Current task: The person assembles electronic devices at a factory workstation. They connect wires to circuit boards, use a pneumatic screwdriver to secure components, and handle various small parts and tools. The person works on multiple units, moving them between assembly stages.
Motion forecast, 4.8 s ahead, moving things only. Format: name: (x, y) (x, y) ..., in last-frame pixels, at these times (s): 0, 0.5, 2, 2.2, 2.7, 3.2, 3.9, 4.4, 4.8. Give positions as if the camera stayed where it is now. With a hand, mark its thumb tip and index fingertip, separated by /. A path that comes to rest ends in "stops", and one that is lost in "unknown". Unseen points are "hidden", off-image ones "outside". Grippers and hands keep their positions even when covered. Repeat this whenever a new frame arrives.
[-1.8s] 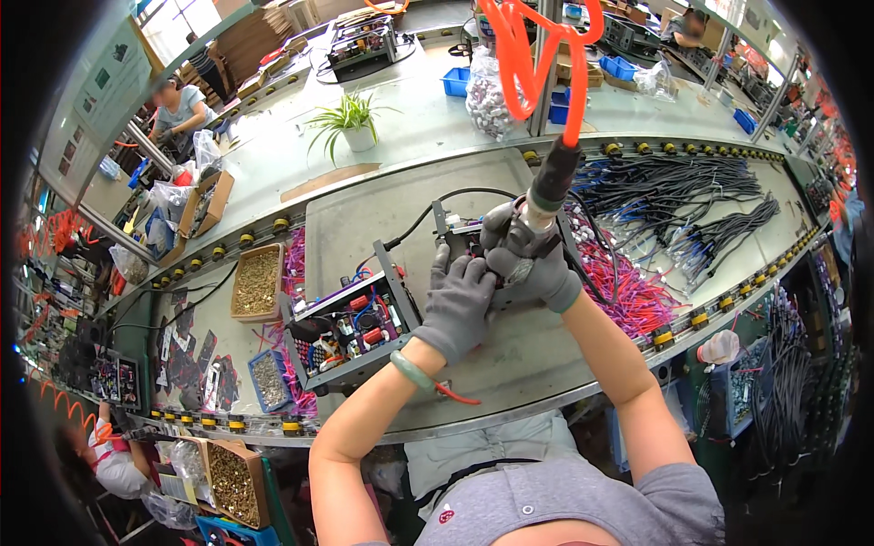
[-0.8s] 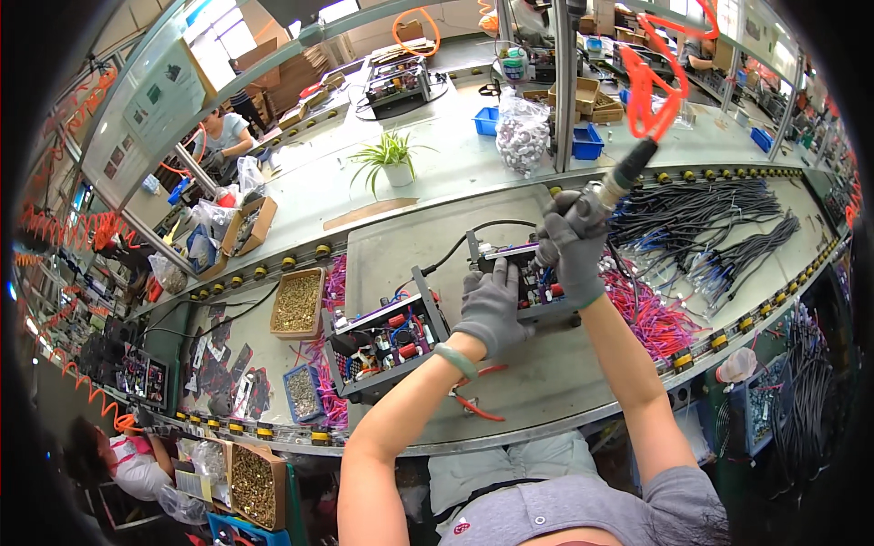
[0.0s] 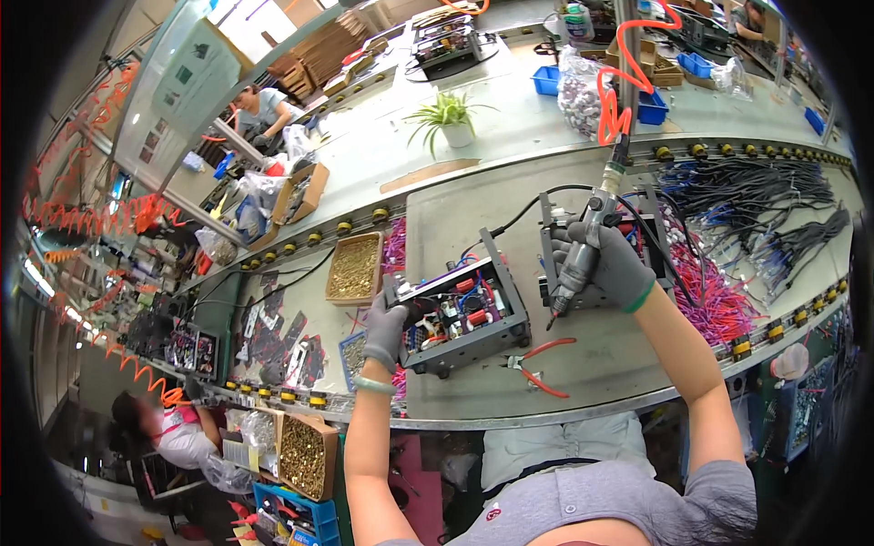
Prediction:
pneumatic screwdriver: (583, 253) (624, 262) (567, 244) (559, 234) (650, 242) (691, 269) (572, 399) (575, 411) (604, 401)
black electronic chassis with power cord: (457, 311) (445, 297) (451, 290) (418, 260) (462, 256) (483, 245) stops
black electronic chassis with power cord: (605, 248) (605, 248) (605, 248) (605, 248) (589, 201) (602, 208) stops
left hand: (401, 308)/(398, 286) (568, 277)/(568, 235) (396, 293)/(398, 269) (374, 280)/(364, 265) (511, 332)/(473, 309) (506, 326)/(459, 310) (376, 353)/(372, 349) (361, 361)/(363, 362) (357, 362)/(359, 363)
right hand: (577, 229)/(569, 228) (611, 244)/(603, 235) (555, 229)/(555, 228) (543, 225)/(543, 217) (644, 235)/(642, 227) (669, 269)/(670, 253) (566, 420)/(542, 383) (577, 415)/(566, 413) (605, 389)/(594, 404)

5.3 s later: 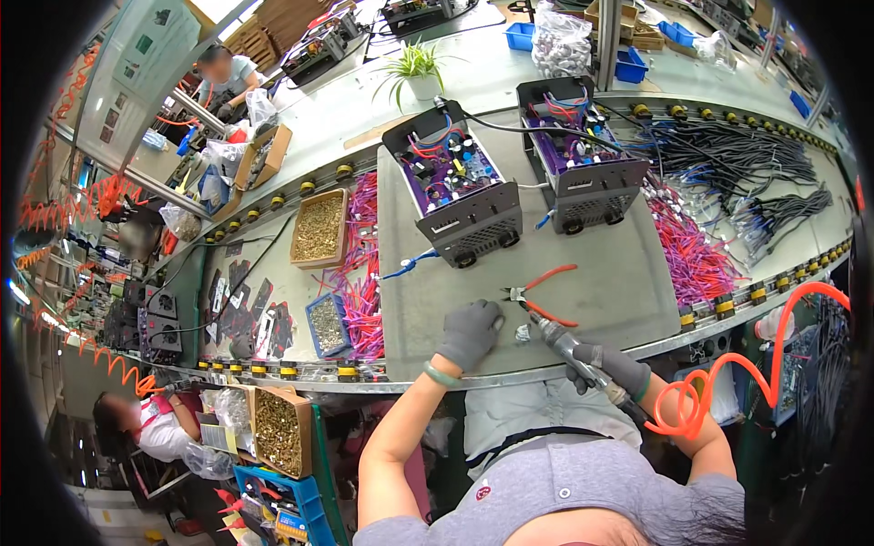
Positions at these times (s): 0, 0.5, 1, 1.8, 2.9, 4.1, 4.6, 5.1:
pneumatic screwdriver: (584, 366) (566, 376) (538, 378) (520, 370) (490, 334) (473, 341) (580, 363) (560, 380)
left hand: (496, 320)/(495, 313) (457, 309)/(466, 309) (442, 310)/(452, 304) (430, 299)/(444, 313) (436, 225)/(436, 213) (432, 217)/(442, 213) (480, 326)/(481, 316) (474, 293)/(480, 294)
right hand: (579, 348)/(569, 366) (564, 388)/(553, 374) (540, 398)/(524, 377) (518, 400)/(511, 358) (470, 316)/(468, 311) (460, 303)/(456, 317) (572, 359)/(564, 354) (552, 386)/(541, 371)

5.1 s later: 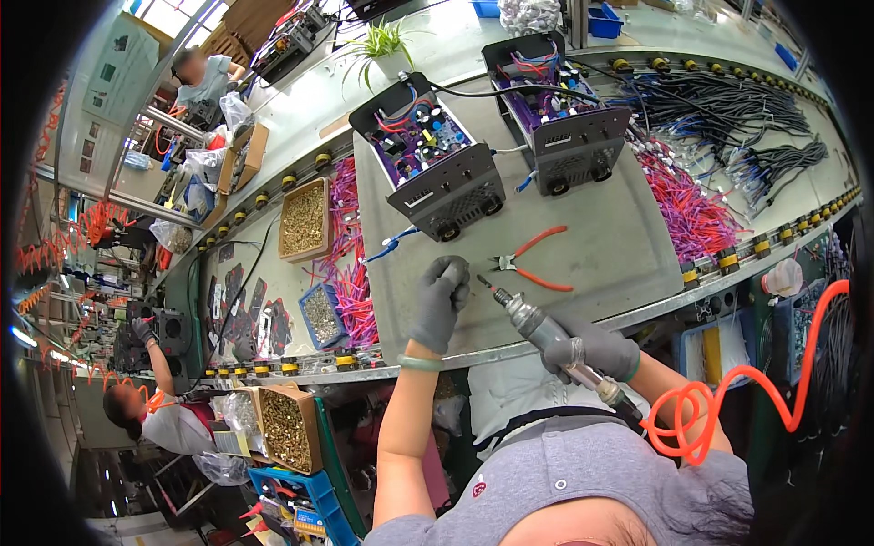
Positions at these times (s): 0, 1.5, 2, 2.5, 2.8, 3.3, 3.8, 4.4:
pneumatic screwdriver: (557, 349) (552, 265) (586, 307) (576, 340) (584, 338) (609, 333) (611, 293) (586, 264)
left hand: (460, 267)/(467, 267) (474, 155)/(459, 146) (465, 209)/(455, 189) (493, 289)/(488, 281) (493, 256)/(500, 254) (525, 231)/(535, 243) (532, 188)/(548, 199) (513, 129)/(527, 130)
right hand: (549, 357)/(537, 341) (535, 237)/(525, 244) (569, 302)/(555, 295) (565, 346)/(559, 335) (577, 347)/(564, 334) (598, 339)/(577, 319) (604, 291)/(581, 282) (578, 233)/(565, 237)

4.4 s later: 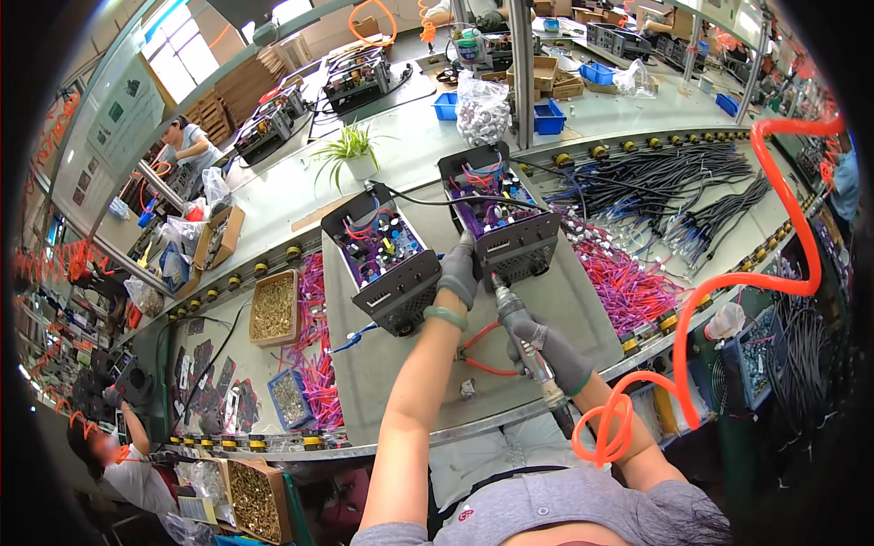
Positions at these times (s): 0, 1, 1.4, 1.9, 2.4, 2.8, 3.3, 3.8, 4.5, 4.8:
pneumatic screwdriver: (529, 348) (549, 373) (536, 410) (535, 414) (526, 422) (534, 406) (561, 386) (592, 321) (579, 310) (675, 334)
left hand: (467, 231)/(479, 232) (470, 285)/(482, 280) (433, 385)/(432, 378) (418, 382)/(420, 375) (420, 394)/(420, 386) (446, 346)/(451, 344) (502, 310)/(505, 322) (554, 211)/(543, 204) (562, 214)/(539, 215) (564, 211)/(545, 212)
right hand: (519, 323)/(510, 327) (543, 375)/(527, 364) (522, 410)/(514, 400) (520, 425)/(508, 409) (513, 431)/(498, 416) (528, 418)/(511, 402) (551, 406)/(544, 367) (591, 306)/(570, 309) (602, 291)/(581, 301) (714, 309)/(696, 311)

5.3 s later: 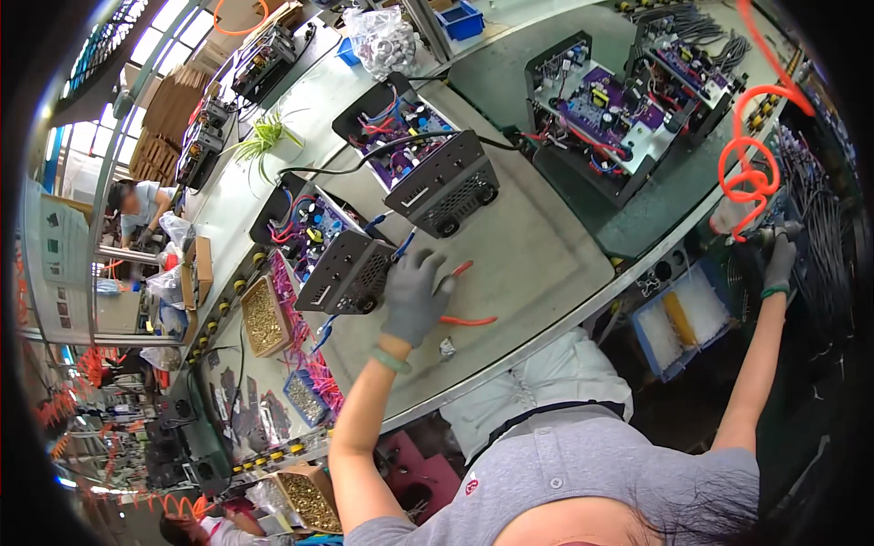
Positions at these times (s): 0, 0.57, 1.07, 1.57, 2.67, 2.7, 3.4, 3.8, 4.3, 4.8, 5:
black electronic chassis with power cord: (325, 248) (325, 248) (325, 248) (272, 300) hidden hidden (207, 380) stops
black electronic chassis with power cord: (418, 157) (418, 157) (418, 157) (341, 220) hidden hidden hidden hidden (173, 426) stops
red-handled cutting pliers: (456, 300) (456, 300) (490, 296) (522, 292) (675, 248) (673, 243) hidden hidden (605, 244) (443, 323) (449, 325)
open chassis with purple circuit board: (601, 120) (601, 120) (601, 120) (601, 120) (548, 149) (536, 154) (362, 289) (356, 279) (374, 293) stops
open chassis with purple circuit board: (686, 75) (686, 75) (686, 75) (686, 75) (674, 90) (666, 90) (475, 136) (511, 156) stops
grey work pallet: (430, 259) (430, 259) (435, 248) (369, 302) hidden hidden (227, 404) stops
dark green work pallet: (601, 130) (601, 130) (601, 130) (601, 130) (587, 130) (574, 135) (462, 226) stops
left hand: (452, 286)/(445, 262) (474, 273)/(481, 255) (553, 184)/(547, 173) (485, 230)/(481, 226) (534, 221)/(538, 225) (519, 231)/(524, 235) (308, 282)/(322, 264) (321, 310)/(323, 296) (378, 372)/(365, 365) (414, 344)/(390, 343) (417, 343)/(396, 343)
right hand: (781, 226)/(779, 222) (499, 332)/(486, 273) (468, 352)/(469, 311) (539, 302)/(529, 286) (667, 235)/(670, 230) (663, 227)/(669, 225) (533, 176)/(554, 133) (576, 166)/(567, 140) (589, 249)/(588, 222) (463, 343)/(440, 312) (462, 342)/(445, 314)

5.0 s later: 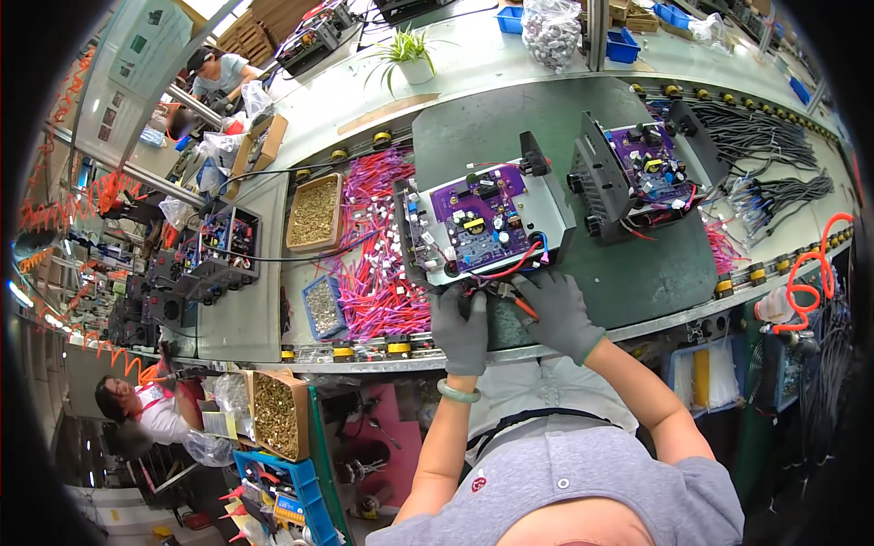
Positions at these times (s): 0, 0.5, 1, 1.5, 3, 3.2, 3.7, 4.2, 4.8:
red-handled cutting pliers: (511, 293) (508, 333) (625, 277) (634, 237) hidden (612, 278) (658, 255) stops
open chassis with purple circuit board: (482, 221) (482, 221) (482, 221) (482, 221) (482, 221) (482, 221) (491, 222) (552, 207) (546, 203)
left hand: (478, 296)/(458, 286) (485, 310)/(487, 306) (523, 307)/(530, 304) (599, 288)/(602, 286) (418, 335)/(410, 321) (418, 325)/(393, 294) (476, 286)/(441, 257) (516, 274)/(487, 241) (523, 271)/(483, 246)
right hand: (523, 313)/(519, 279) (503, 317)/(493, 329) (638, 291)/(644, 282) (662, 253)/(663, 238) (593, 288)/(590, 256) (591, 253)/(584, 238) (492, 166)/(489, 166) (576, 155)/(571, 157) (574, 156)/(573, 153)

